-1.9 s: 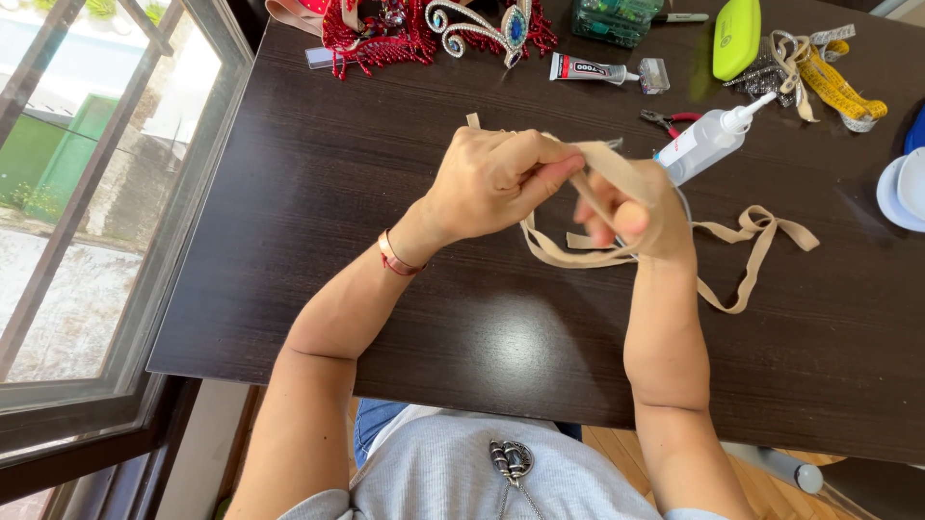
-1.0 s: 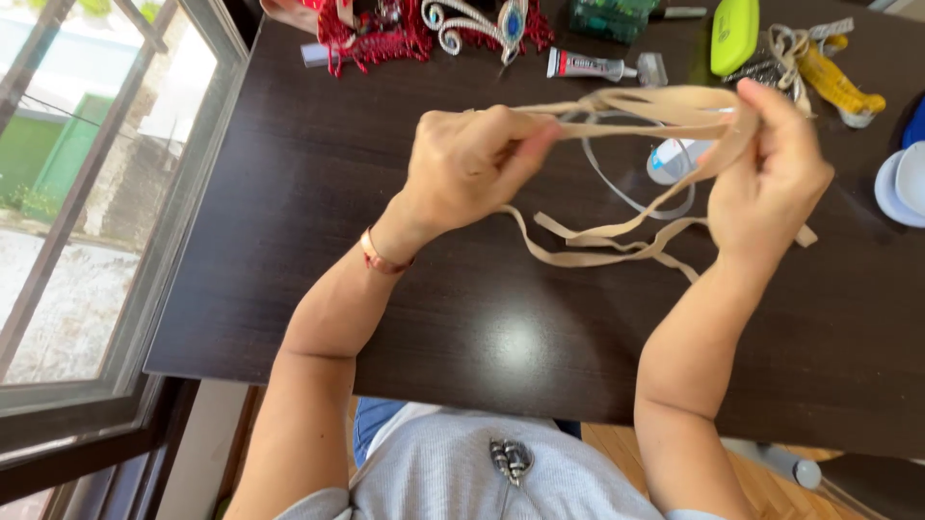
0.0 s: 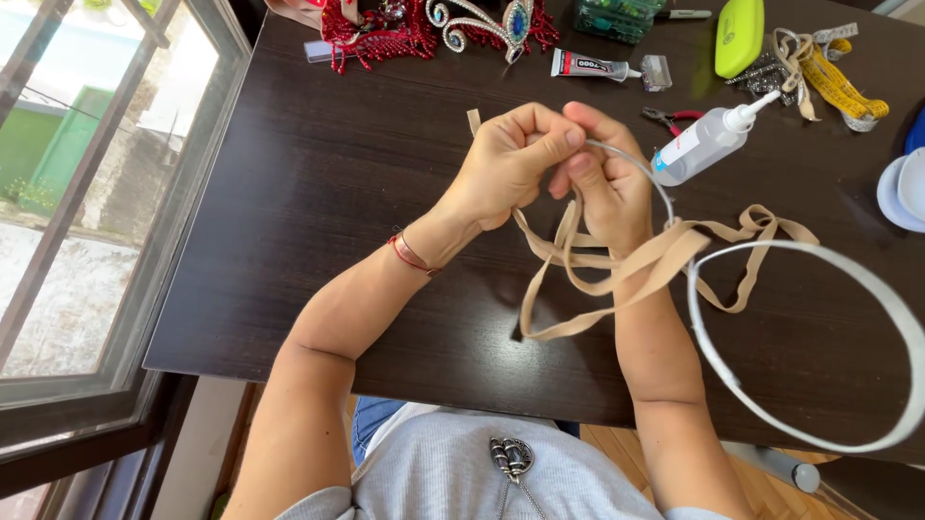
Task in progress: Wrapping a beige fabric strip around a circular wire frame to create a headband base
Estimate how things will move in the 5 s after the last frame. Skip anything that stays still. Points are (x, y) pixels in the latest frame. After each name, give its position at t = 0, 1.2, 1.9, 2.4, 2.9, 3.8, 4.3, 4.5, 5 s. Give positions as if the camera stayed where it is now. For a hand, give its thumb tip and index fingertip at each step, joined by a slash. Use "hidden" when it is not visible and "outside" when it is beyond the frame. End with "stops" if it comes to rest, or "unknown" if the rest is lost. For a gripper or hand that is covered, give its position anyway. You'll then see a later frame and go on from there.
double-loop wire frame: (685, 248) (655, 172) (634, 146) (625, 234) (658, 204) (729, 219) (642, 103) (639, 148) (639, 104)
beige fabric strip: (636, 263) (641, 179) (626, 143) (615, 226) (626, 208) (708, 233) (657, 118) (660, 160) (632, 104)
left hand: (584, 130)/(579, 137) (596, 207)/(597, 193) (492, 57)/(495, 69) (565, 145)/(553, 156) (559, 119)/(557, 126) (526, 83)/(538, 135) (589, 185)/(582, 154) (600, 225)/(600, 174) (511, 73)/(512, 75)
right hand: (575, 159)/(575, 108) (581, 206)/(580, 221) outside/(910, 180) (639, 181)/(636, 180) (831, 204)/(859, 207) (578, 150)/(570, 137) (578, 169)/(569, 175) (585, 188)/(580, 205) (550, 196)/(525, 181)

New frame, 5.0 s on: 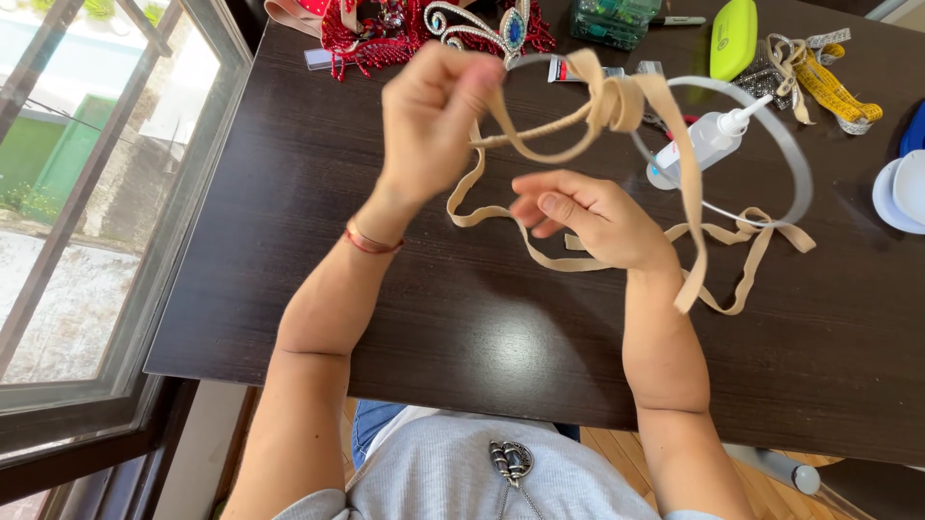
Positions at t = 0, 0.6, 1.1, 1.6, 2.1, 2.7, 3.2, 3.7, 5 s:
double-loop wire frame: (629, 104) (691, 235) (723, 228) (640, 127) (652, 126) (673, 264) (692, 250) (710, 148) (638, 121)
beige fabric strip: (622, 104) (670, 238) (705, 230) (643, 137) (635, 122) (663, 250) (685, 245) (724, 157) (631, 124)
left hand: (502, 75)/(504, 77) (565, 128)/(566, 139) (517, 88)/(527, 137) (592, 220)/(599, 160) (533, 100)/(541, 89) (577, 160)/(588, 160) (538, 95)/(540, 135) (537, 125)/(519, 128) (489, 73)/(481, 83)
right hand: (543, 196)/(519, 182) (568, 161)/(570, 109) (575, 151)/(567, 146) (578, 188)/(570, 189) (538, 185)/(522, 168) (583, 167)/(566, 115) (569, 166)/(574, 142) (573, 148)/(573, 145) (608, 211)/(591, 134)

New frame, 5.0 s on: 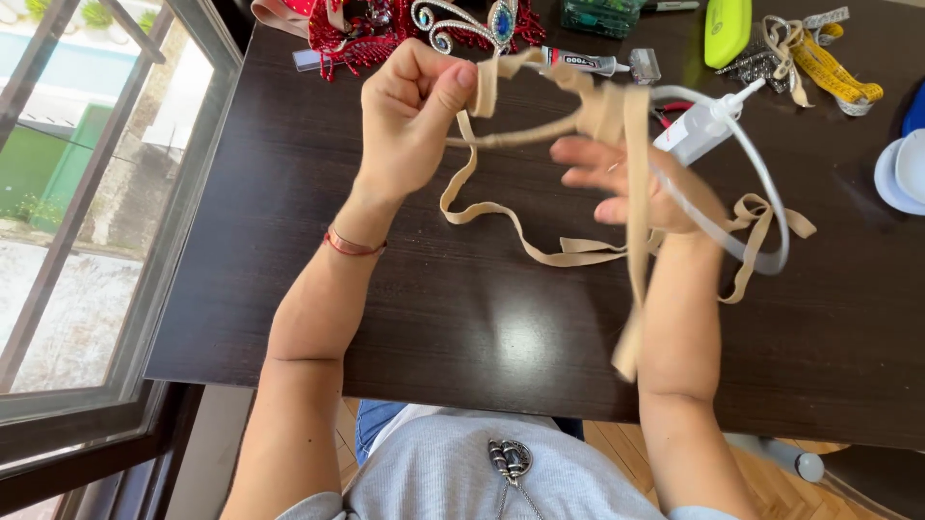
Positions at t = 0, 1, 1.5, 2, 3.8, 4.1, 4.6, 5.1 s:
double-loop wire frame: (622, 116) (533, 91) (546, 72) (569, 80) (501, 48) (537, 38) (674, 168) (518, 25)
beige fabric strip: (614, 118) (533, 142) (495, 145) (553, 134) (648, 210) (524, 219) (550, 228) (600, 154)
left hand: (469, 73)/(462, 82) (467, 77)/(455, 86) (462, 58)/(452, 69) (448, 48)/(440, 58) (442, 55)/(436, 65) (419, 28)/(420, 46) (518, 96)/(509, 110) (363, 10)/(358, 26)
right hand: (599, 206)/(578, 130) (643, 229)/(620, 241) (607, 244)/(589, 245) (628, 183)/(622, 171) (738, 399)/(765, 309) (598, 193)/(597, 174) (619, 141)/(575, 111) (799, 122)/(823, 93)

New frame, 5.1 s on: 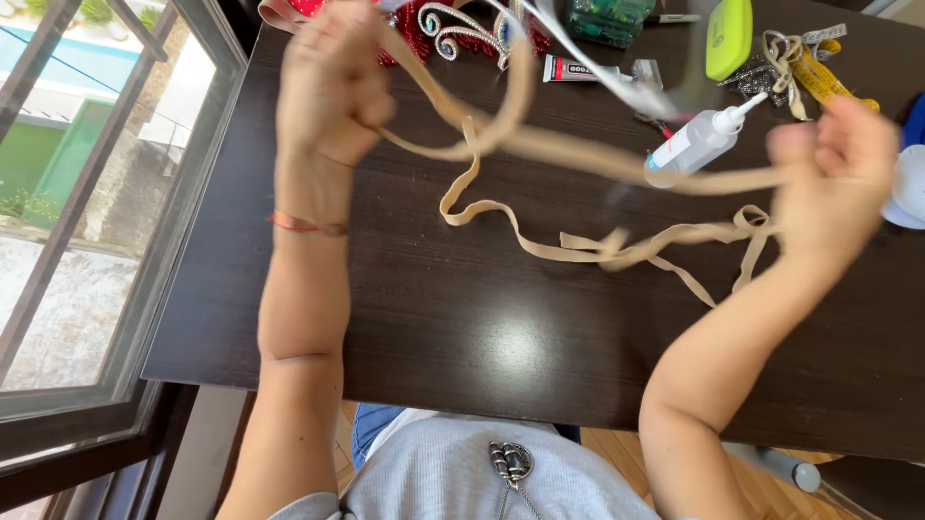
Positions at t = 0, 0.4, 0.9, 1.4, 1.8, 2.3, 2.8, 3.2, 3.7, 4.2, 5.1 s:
double-loop wire frame: (528, 29) (681, 213) (694, 194) (702, 99) (653, 140) (631, 127) (676, 187) (680, 189) (694, 152) (618, 132) (614, 134)
beige fabric strip: (607, 159) (553, 239) (558, 251) (539, 208) (575, 256) (525, 228) (547, 231) (551, 253) (574, 243) (568, 135) (586, 167)
left hand: (372, 10)/(367, 27) (559, 130)/(549, 141) (506, 77)/(518, 134) (473, 85)/(482, 101) (579, 227)/(586, 191) (536, 119)/(543, 117) (554, 127)/(550, 145) (543, 116)/(536, 142) (506, 86)/(510, 127) (559, 152)/(547, 131) (570, 170)/(548, 156)
right hand: (803, 130)/(828, 102) (552, 164)/(557, 104) (561, 152)/(554, 139) (570, 146)/(565, 144) (564, 197)/(556, 213) (560, 189)/(539, 146) (571, 175)/(545, 119) (559, 159)/(555, 119) (564, 136)/(555, 137) (564, 162)/(557, 185) (569, 164)/(560, 178)

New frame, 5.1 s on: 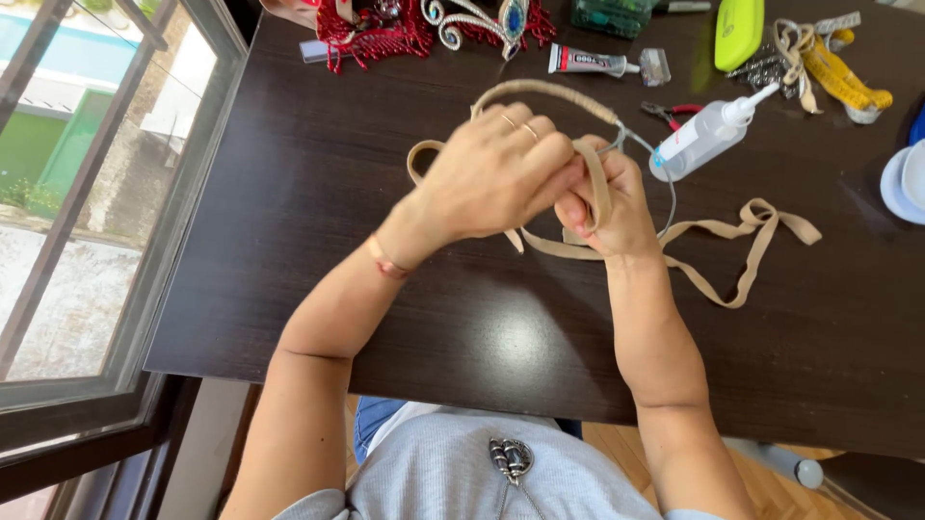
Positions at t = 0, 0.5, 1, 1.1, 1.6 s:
double-loop wire frame: (619, 133) (631, 152) (433, 24) (401, 10) (636, 107)
beige fabric strip: (590, 166) (574, 173) (540, 120) (477, 70) (556, 140)
left hand: (573, 169)/(552, 154) (553, 140)/(548, 138) outside/(363, 6) outside/(334, 5) (524, 90)/(524, 96)
right hand: (573, 163)/(564, 177) (541, 201)/(536, 202) (604, 194)/(625, 155) (655, 198)/(660, 157) (577, 115)/(581, 98)

